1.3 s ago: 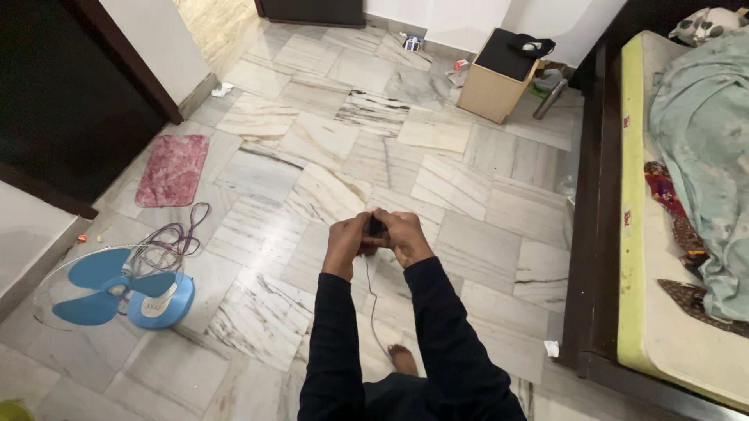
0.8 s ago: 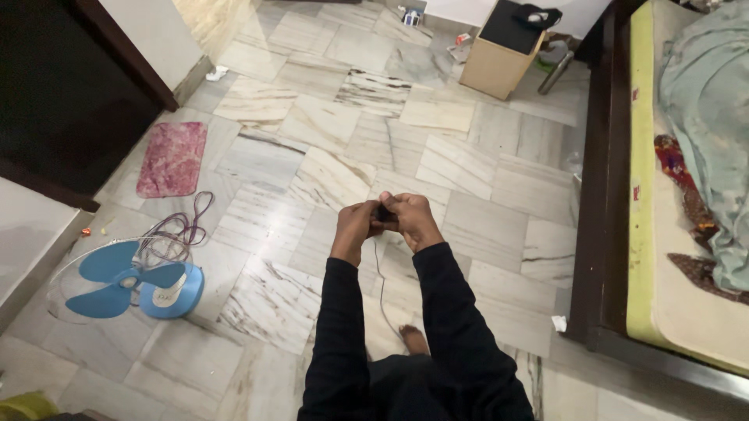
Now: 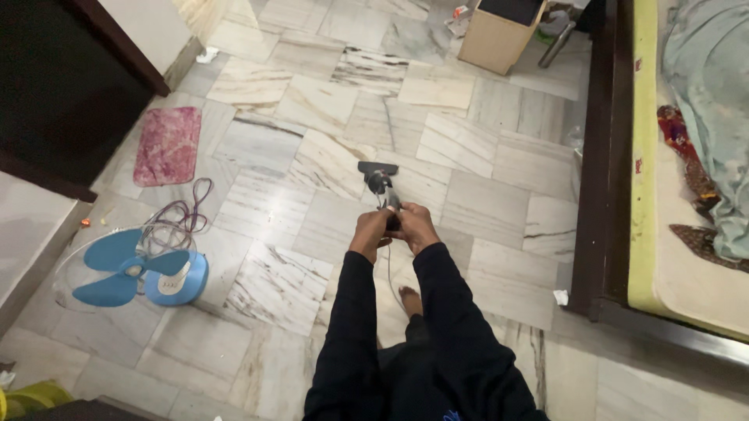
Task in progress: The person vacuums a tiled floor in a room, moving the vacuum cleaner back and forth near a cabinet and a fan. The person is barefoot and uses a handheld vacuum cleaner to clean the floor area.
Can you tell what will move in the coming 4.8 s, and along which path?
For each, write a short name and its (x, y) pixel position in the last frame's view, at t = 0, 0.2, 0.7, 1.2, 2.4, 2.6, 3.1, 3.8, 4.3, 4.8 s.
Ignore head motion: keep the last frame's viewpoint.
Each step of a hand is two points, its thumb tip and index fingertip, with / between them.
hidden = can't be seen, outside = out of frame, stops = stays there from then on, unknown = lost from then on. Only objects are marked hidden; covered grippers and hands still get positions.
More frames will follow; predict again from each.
grey corded stick vacuum cleaner: (385, 194) (389, 190) (411, 175) (406, 177) (390, 177) (391, 166) (402, 147) (402, 135) (410, 134) (415, 130)
left hand: (389, 207)/(395, 217) (396, 197)/(401, 207) (407, 158)/(412, 171) (397, 160)/(408, 175) (390, 185)/(398, 195) (391, 179)/(400, 188) (402, 153)/(408, 162) (410, 146)/(419, 155) (405, 124)/(412, 140) (405, 118)/(414, 132)
right hand: (392, 207)/(390, 206) (400, 197)/(396, 200) (414, 151)/(410, 165) (407, 151)/(405, 166) (393, 183)/(400, 181) (394, 177)/(401, 174) (405, 151)/(409, 151) (412, 150)/(409, 151) (412, 121)/(412, 130) (414, 110)/(413, 122)

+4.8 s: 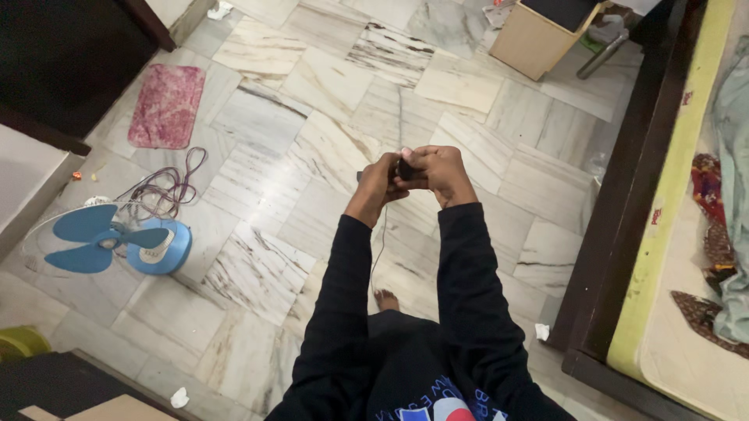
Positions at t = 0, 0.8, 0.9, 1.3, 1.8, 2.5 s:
grey corded stick vacuum cleaner: (404, 170) (395, 164) (399, 165) (436, 180) (467, 189) (457, 181)
left hand: (395, 153)/(403, 170) (410, 191)/(414, 199) (417, 191)/(421, 199) (486, 186)/(499, 201) (533, 178)/(550, 189) (471, 210)/(467, 178)
right hand: (405, 149)/(403, 160) (415, 191)/(414, 184) (424, 192)/(422, 185) (515, 188)/(505, 186) (603, 189)/(590, 191) (592, 176)/(561, 171)

